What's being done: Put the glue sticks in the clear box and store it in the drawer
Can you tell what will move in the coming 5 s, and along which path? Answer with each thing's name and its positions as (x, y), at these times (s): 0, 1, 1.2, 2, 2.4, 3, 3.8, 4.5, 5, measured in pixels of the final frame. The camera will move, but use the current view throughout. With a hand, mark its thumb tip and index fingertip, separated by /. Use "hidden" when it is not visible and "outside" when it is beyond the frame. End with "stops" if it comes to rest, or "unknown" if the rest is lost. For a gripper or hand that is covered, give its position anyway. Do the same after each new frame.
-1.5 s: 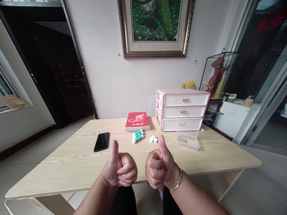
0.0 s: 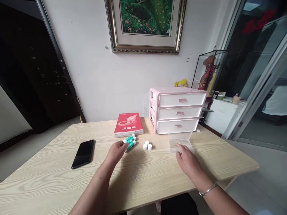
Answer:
green and white glue stick: (130, 146) (130, 146) (130, 146) (133, 146) (137, 143) (140, 145) (140, 148) (139, 147) (142, 148)
white glue stick cap: (150, 147) (150, 147) (150, 145) (149, 146) (150, 141) (146, 140) (143, 145) stops
left hand: (127, 143)/(125, 148) (130, 148)/(130, 141) (130, 148)/(129, 142) (133, 148)/(133, 145) (140, 145)/(140, 146) (141, 145)/(143, 148) (141, 148)/(140, 152) (142, 148)/(141, 154) (143, 149)/(144, 149)
right hand: (179, 151)/(175, 144) (153, 144)/(151, 142) (152, 145)/(150, 144) (148, 147)/(148, 144) (151, 141)/(150, 140) (148, 139)/(144, 139) (145, 147)/(141, 143) (145, 144)/(141, 144) (145, 141)/(144, 146)

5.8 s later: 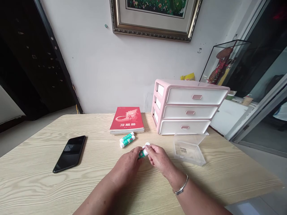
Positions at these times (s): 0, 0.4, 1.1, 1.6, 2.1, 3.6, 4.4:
green and white glue stick: (142, 154) (129, 153) (138, 159) (185, 144) hidden (189, 149) (189, 149)
green and white glue stick: (128, 142) (128, 142) (128, 142) (128, 142) (128, 142) (139, 150) (139, 151)
white glue stick cap: (146, 152) (132, 146) (142, 151) (177, 140) hidden (181, 146) (181, 146)
white glue stick cap: (145, 149) (145, 149) (145, 149) (145, 149) (145, 149) (148, 142) (145, 145)
left hand: (144, 157)/(144, 155) (132, 140)/(130, 158) (141, 147)/(142, 157) (136, 143)/(135, 141) (126, 144)/(126, 140) (143, 150)/(142, 153) (141, 151)/(140, 158)
right hand: (146, 144)/(145, 150) (150, 143)/(145, 147) (137, 158)/(135, 157) (181, 146)/(179, 141) unknown

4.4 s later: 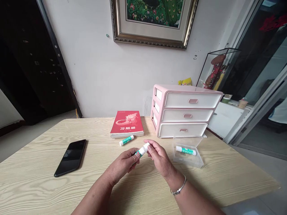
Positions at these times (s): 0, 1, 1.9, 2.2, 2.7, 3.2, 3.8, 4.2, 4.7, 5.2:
green and white glue stick: (139, 153) (141, 156) (138, 156) (136, 155) (120, 151) (138, 161) (187, 152) (188, 161) stops
green and white glue stick: (127, 140) (127, 140) (127, 140) (127, 140) (127, 140) (127, 140) (127, 140) (127, 140) (130, 144) (132, 145)
white glue stick cap: (145, 148) (145, 153) (143, 152) (142, 151) (122, 144) (144, 148) (179, 149) (179, 152) (179, 158) (179, 158)
left hand: (141, 153)/(140, 160) (144, 155)/(141, 164) (141, 157)/(141, 160) (140, 154)/(139, 156) (123, 141)/(121, 154) (142, 151)/(146, 153) (130, 143)/(130, 144) (127, 147)/(128, 138) (128, 148)/(128, 143) (134, 148)/(134, 146)
right hand: (149, 145)/(144, 142) (142, 150)/(139, 150) (143, 150)/(141, 151) (147, 145)/(143, 145) (146, 146)/(142, 149) (141, 155)/(140, 151) (184, 152)/(181, 148) (160, 147)/(157, 142) (148, 152)/(146, 148) (146, 145)/(145, 138)

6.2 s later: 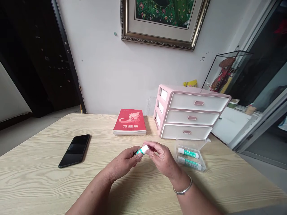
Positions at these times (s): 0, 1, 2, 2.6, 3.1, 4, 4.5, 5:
green and white glue stick: (189, 153) (189, 153) (189, 153) (189, 153) (189, 153) (189, 153) (189, 153) (173, 171)
green and white glue stick: (190, 163) (190, 163) (190, 163) (190, 163) (190, 163) (190, 163) (190, 163) (174, 186)
green and white glue stick: (140, 152) (141, 159) (128, 153) (127, 153) (153, 155) (189, 158) (189, 158) (172, 177)
white glue stick cap: (145, 149) (145, 158) (133, 145) (130, 146) (152, 147) (182, 156) (182, 156) hidden
clear plastic box: (190, 158) (190, 158) (190, 158) (190, 158) (190, 158) (192, 159) (193, 160) (176, 182)
left hand: (143, 154)/(141, 160) (147, 160)/(144, 167) (131, 140)/(132, 155) (131, 141)/(130, 155) (144, 150)/(147, 147) (147, 158)/(146, 155) (148, 159)/(146, 159) (164, 186)/(166, 166)
right hand: (146, 150)/(143, 143) (146, 150)/(144, 153) unknown

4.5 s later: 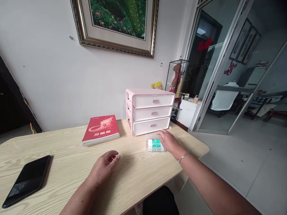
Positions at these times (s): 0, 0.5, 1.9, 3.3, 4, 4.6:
green and white glue stick: (156, 141) (142, 158) (140, 161) (141, 158) (132, 149) hidden
green and white glue stick: (157, 149) (143, 169) (140, 173) (138, 170) (134, 159) hidden
green and white glue stick: (156, 145) (142, 164) (140, 167) (139, 164) (133, 154) hidden
clear plastic box: (156, 145) (141, 165) (141, 168) (141, 164) (135, 153) (148, 123)
white drawer with pink handle: (153, 125) (153, 125) (153, 125) (153, 125) (153, 126) (162, 139)
left hand: (120, 156)/(119, 157) (135, 172)/(135, 156) (130, 180)/(131, 181) (134, 179)/(140, 153) (129, 164)/(131, 142) (150, 130)/(143, 117)
right hand: (160, 138)/(155, 135) (150, 164)/(144, 162) (150, 176)/(149, 173) (155, 138)/(154, 138) (152, 121)/(151, 126) (162, 136)/(160, 139)

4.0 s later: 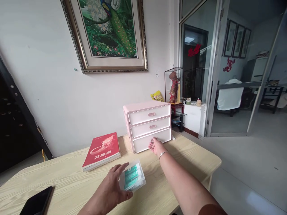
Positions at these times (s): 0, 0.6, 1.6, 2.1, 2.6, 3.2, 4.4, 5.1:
clear plastic box: (133, 177) (144, 141) (151, 145) (151, 145) hidden hidden hidden hidden
white drawer with pink handle: (153, 140) (164, 155) (164, 154) (160, 148) (151, 139) (147, 139) stops
left hand: (127, 191)/(129, 163) (145, 148)/(139, 133) (151, 142)/(148, 138) (93, 175)/(92, 175) (94, 178)/(96, 178) (95, 182)/(98, 181) (58, 166)/(49, 135) (68, 163)/(61, 134)
right hand: (152, 135)/(152, 140) (163, 151)/(162, 155) (165, 151)/(162, 156) (157, 144)/(158, 148) (149, 137)/(150, 143) (131, 157)/(134, 161) (101, 142)/(103, 120) (100, 142)/(102, 122)

